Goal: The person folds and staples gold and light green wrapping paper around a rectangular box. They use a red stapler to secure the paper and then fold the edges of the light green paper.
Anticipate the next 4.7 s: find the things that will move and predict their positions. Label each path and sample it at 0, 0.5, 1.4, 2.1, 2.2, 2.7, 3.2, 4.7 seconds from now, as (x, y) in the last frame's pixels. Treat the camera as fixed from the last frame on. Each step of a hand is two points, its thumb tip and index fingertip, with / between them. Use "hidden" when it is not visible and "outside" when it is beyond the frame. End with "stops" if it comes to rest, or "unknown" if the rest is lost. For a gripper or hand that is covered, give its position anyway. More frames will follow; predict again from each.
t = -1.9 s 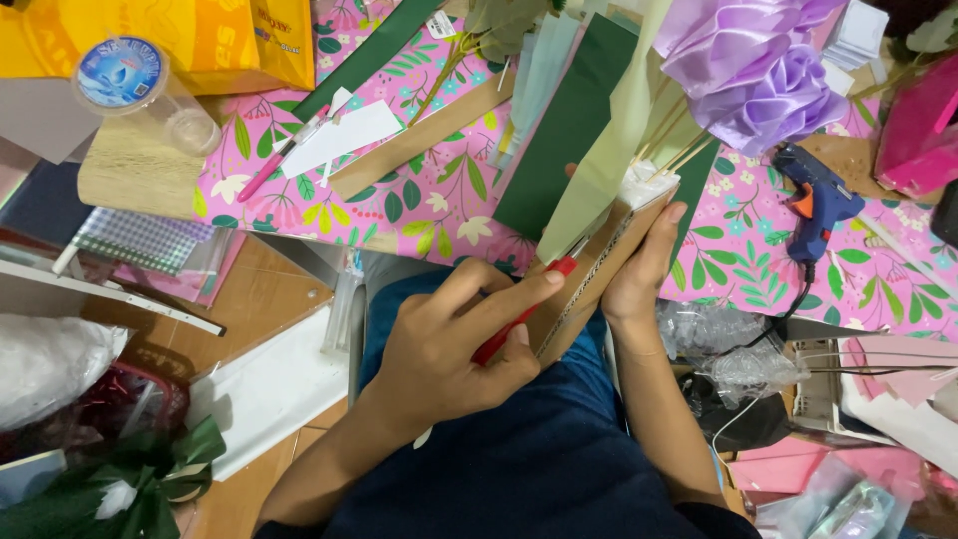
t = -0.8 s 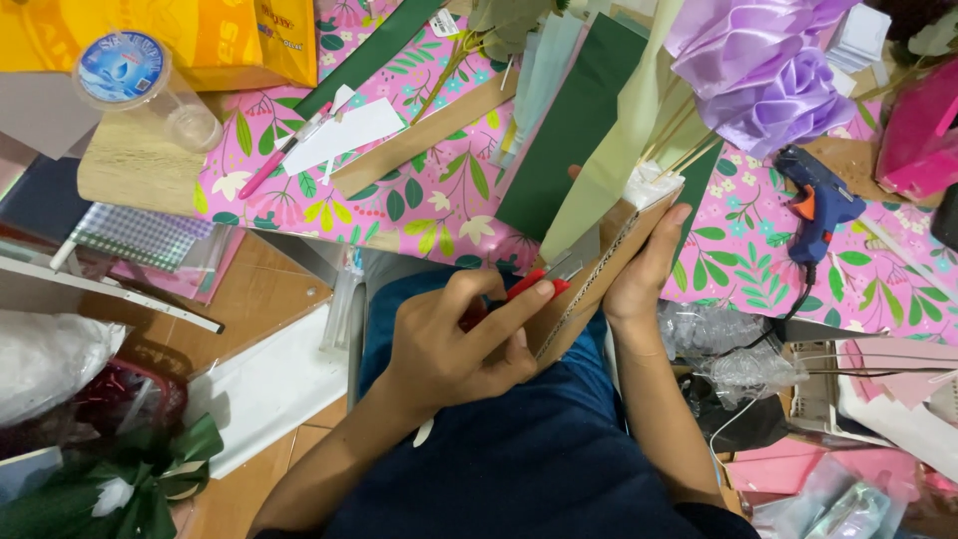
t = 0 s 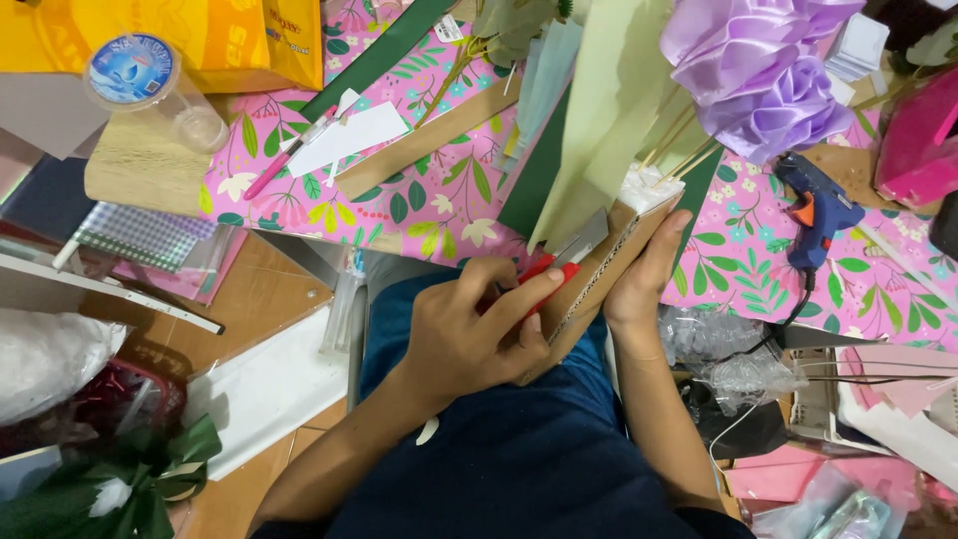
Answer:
red utility knife: (533, 279) (531, 307) (532, 319) (544, 315) (514, 314) (484, 297) (438, 279) (449, 264)
cardboard box with purple roses: (602, 273) (601, 271) (600, 269) (598, 255) (594, 259) (592, 284) (545, 283) (574, 300)
large light green wrapping paper: (606, 112) (581, 95) (591, 86) (607, 74) (607, 74) (581, 134) (767, 47) (668, 55)
left hand: (530, 313)/(560, 273) (519, 326)/(555, 275) (524, 338)/(559, 279) (541, 349)/(536, 264) (515, 334)/(527, 263) (554, 325)/(509, 291) (495, 296)/(465, 287) (436, 278)/(435, 237)
right hand: (675, 217)/(645, 168) (678, 209)/(633, 165) (686, 212)/(626, 180) (687, 207)/(638, 154) (684, 209)/(645, 159) (696, 235)/(658, 189) (682, 204)/(629, 181) (658, 218)/(668, 162)

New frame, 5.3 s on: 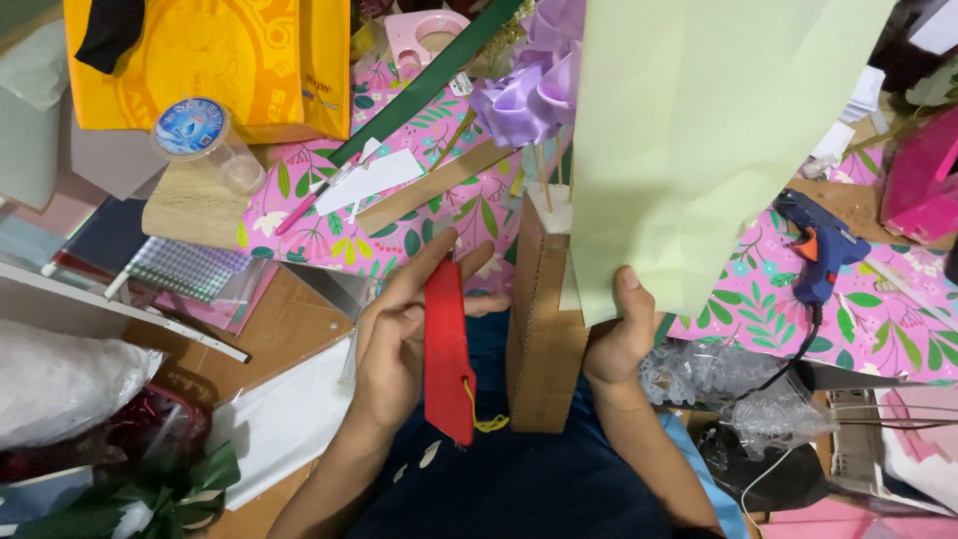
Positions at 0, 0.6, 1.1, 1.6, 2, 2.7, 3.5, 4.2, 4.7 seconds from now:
red utility knife: (446, 344) (433, 421) (501, 380) (516, 375) (508, 374) (504, 369) (502, 374) (504, 379) (511, 383)
large light green wrapping paper: (696, 135) (705, 138) (709, 138) (716, 142) (714, 139) (720, 137) stops
left hand: (420, 314)/(449, 230) (509, 359)/(486, 319) (544, 327)/(544, 325) (552, 325)/(554, 318) (553, 323)/(555, 320) (550, 316)/(554, 313) (553, 321)/(554, 320) (547, 322)/(554, 321) (553, 325)/(562, 317)
right hand: (611, 269)/(640, 235) (631, 275)/(599, 289) (635, 272)/(605, 289) (638, 283)/(620, 305) (641, 287)/(692, 259) (641, 282)/(695, 253) stops

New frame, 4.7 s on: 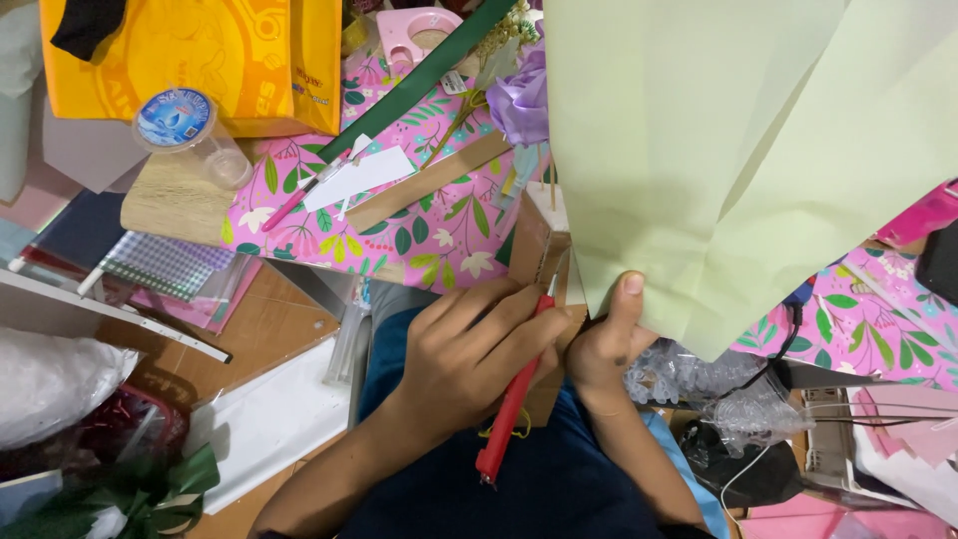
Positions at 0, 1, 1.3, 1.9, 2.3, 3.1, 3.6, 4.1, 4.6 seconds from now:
red utility knife: (519, 380) (513, 390) (483, 386) (443, 196) stops
cardboard box with purple roses: (554, 295) (554, 295) (554, 295) (554, 295) (574, 312) (384, 138) (355, 193) stops
large light green wrapping paper: (711, 135) (767, 124) (749, 120) (754, 125) (786, 118) (755, 113) (583, 114) (516, 143) (387, 170)
small light green wrapping paper: hidden (714, 287) (728, 277) (767, 280) (779, 295) (758, 289) (661, 296) (659, 212) (648, 211)
left hand: (549, 324)/(558, 316) (544, 327)/(546, 325) (544, 332)/(548, 311) (412, 184)/(443, 154) (563, 355)/(532, 225) (435, 125)/(371, 92) (545, 229)/(540, 185) (506, 274)/(531, 249) (488, 269)/(499, 229)
right hand: (633, 280)/(683, 248) (653, 282)/(619, 259) (652, 249)/(653, 202) (671, 253)/(701, 216) (685, 272)/(706, 228) (673, 277)/(638, 236) (591, 292)/(569, 272) (699, 281)/(624, 240) (647, 257)/(629, 241)

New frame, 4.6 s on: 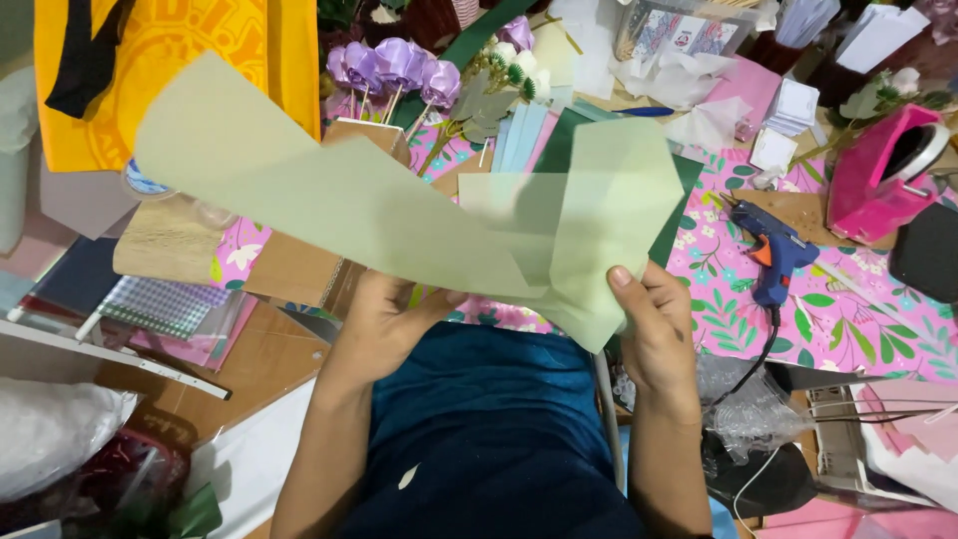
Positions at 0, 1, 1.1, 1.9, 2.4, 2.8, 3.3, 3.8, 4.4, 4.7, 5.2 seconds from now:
large light green wrapping paper: (359, 202) (488, 163) (517, 160) (381, 173) (358, 184) (289, 167) (449, 102) (462, 141) (470, 145) stops
small light green wrapping paper: (614, 225) (601, 282) (600, 273) (571, 232) (588, 263) (688, 254) (707, 258) (670, 255) (592, 263) (568, 238) (570, 235)
left hand: (462, 290)/(469, 252) (509, 303)/(505, 253) (523, 399)/(523, 248) (454, 268)/(482, 242) (451, 270)/(478, 232) (371, 266)/(379, 217) (423, 142)/(451, 125) (446, 185)/(388, 129) (540, 289)/(547, 272) (506, 262)/(510, 255) (520, 281)/(525, 270)
right hand: (616, 270)/(599, 255) (598, 325)/(597, 296) (585, 330)/(588, 300) (605, 292)/(603, 257) (653, 277)/(641, 250) (767, 270)/(754, 247) (781, 283)/(779, 250) (736, 281)/(744, 225) (669, 286)/(672, 235) (641, 285)/(677, 240) (614, 297)/(643, 284)

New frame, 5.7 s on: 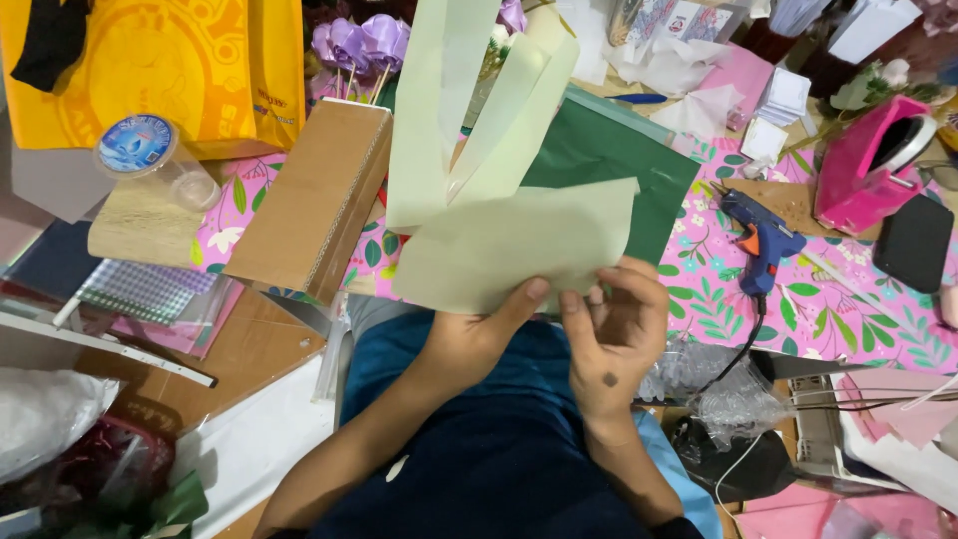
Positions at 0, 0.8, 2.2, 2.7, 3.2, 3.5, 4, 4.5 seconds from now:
small light green wrapping paper: (516, 247) (503, 264) (509, 280) (511, 274) (503, 269) (502, 266) (473, 273) (474, 273)
left hand: (544, 288)/(552, 243) (549, 290)/(540, 248) (558, 307)/(540, 264) (569, 306)/(546, 265) (542, 294)/(527, 248) (537, 293)/(522, 247) (487, 274)/(474, 227) (493, 278)/(480, 229)
right hand: (571, 288)/(606, 278) (555, 276)/(562, 273) (558, 284)/(565, 285) (571, 287)/(571, 293) (578, 283)/(566, 282) (551, 281)/(560, 280) (654, 261)/(673, 254) (666, 281)/(649, 284)

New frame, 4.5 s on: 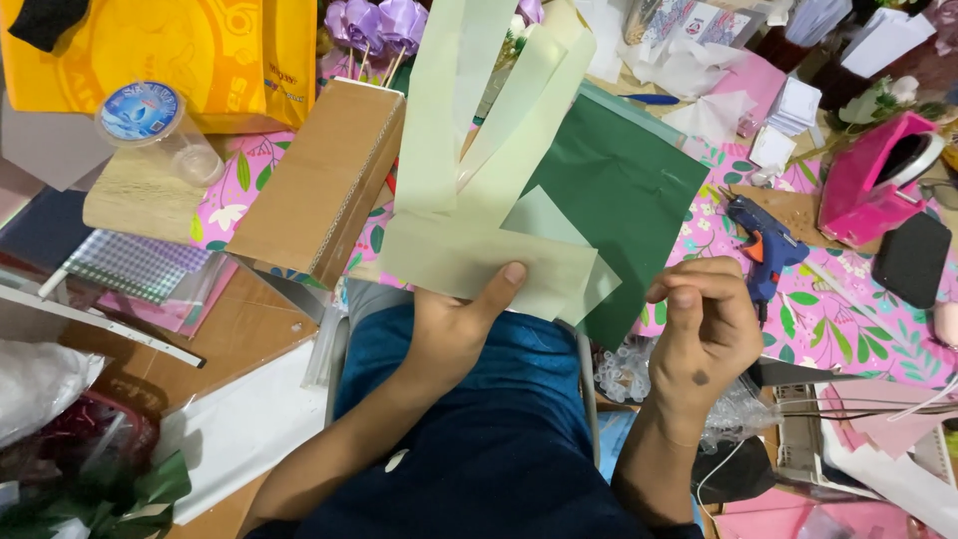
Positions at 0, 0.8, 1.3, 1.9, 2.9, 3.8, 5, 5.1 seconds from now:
small light green wrapping paper: (494, 265) (499, 267) (504, 270) (509, 266) (519, 282) (521, 285) (487, 274) (484, 280)
left hand: (512, 271)/(502, 220) (522, 279)/(509, 225) (533, 293)/(526, 249) (574, 305)/(562, 262) (567, 318)/(552, 280) (552, 332)/(541, 285) (530, 284)/(513, 236) (520, 280)/(498, 233)
right hand: (687, 283)/(668, 286) (636, 304)/(649, 281) (632, 301)/(648, 283) (573, 285)/(573, 282) (571, 296)/(571, 304) (586, 296)/(584, 298) (597, 271)/(599, 278) (612, 266)/(615, 275)

